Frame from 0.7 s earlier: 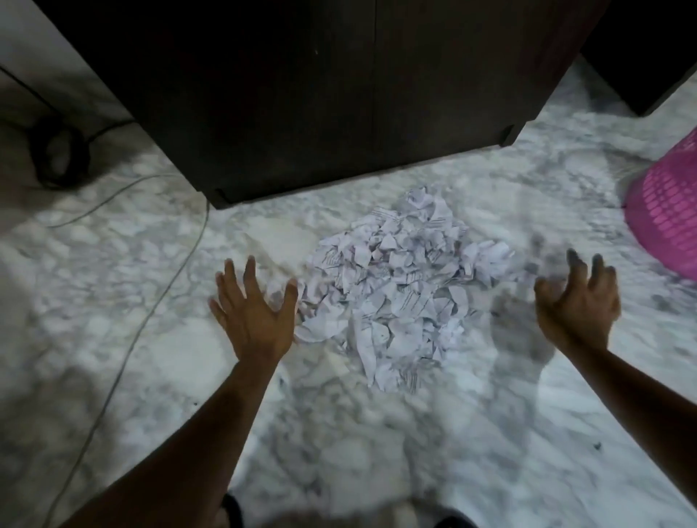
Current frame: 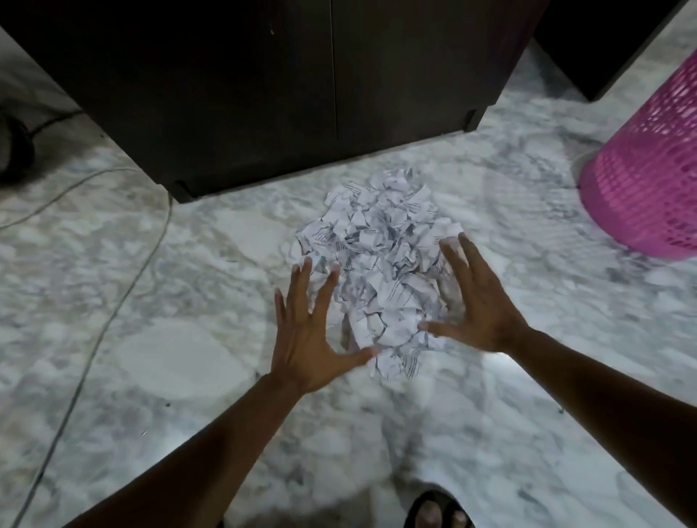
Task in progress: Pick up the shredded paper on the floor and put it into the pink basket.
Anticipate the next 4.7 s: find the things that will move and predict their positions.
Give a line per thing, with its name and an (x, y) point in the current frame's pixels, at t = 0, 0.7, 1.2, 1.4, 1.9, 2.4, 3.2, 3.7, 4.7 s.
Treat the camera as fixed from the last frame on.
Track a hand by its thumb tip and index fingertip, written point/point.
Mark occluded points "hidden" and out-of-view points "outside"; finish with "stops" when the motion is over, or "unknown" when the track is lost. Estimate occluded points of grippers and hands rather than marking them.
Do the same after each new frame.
large bunch of shredded white paper: (381, 267) (366, 242) (357, 228) (355, 229) (370, 200) (578, 36) outside hidden hidden
left hand: (379, 348)/(332, 267) (355, 312)/(308, 234) (360, 274)/(353, 197) (369, 255)/(352, 201) (381, 223)/(370, 172) (558, 76)/(576, 16) outside outside (361, 331)/(336, 265)
right hand: (419, 324)/(444, 241) (418, 289)/(441, 200) (361, 265)/(354, 185) (358, 252)/(358, 195) (370, 218)/(377, 171) (554, 79)/(593, 9) outside outside (355, 320)/(365, 247)

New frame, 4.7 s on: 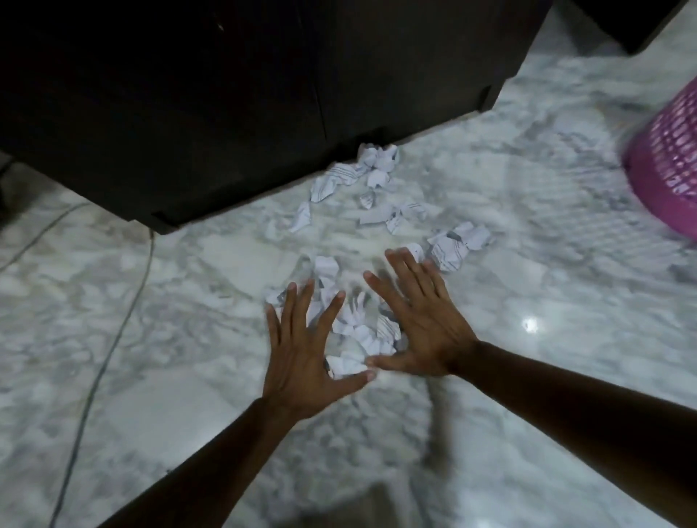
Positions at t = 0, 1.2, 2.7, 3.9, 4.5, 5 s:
small bunch of shredded white paper: (343, 321) (335, 256) (336, 270) (509, 111) outside hidden
small bunch of shredded white paper: hidden (398, 245) (376, 266) (608, 90) outside hidden
left hand: (374, 372)/(338, 295) (343, 284)/(310, 223) (338, 268)/(340, 259) (515, 123)/(529, 105) outside outside
right hand: (366, 360)/(370, 270) (401, 276)/(412, 189) (368, 279)/(378, 252) (594, 102)/(591, 107) outside outside

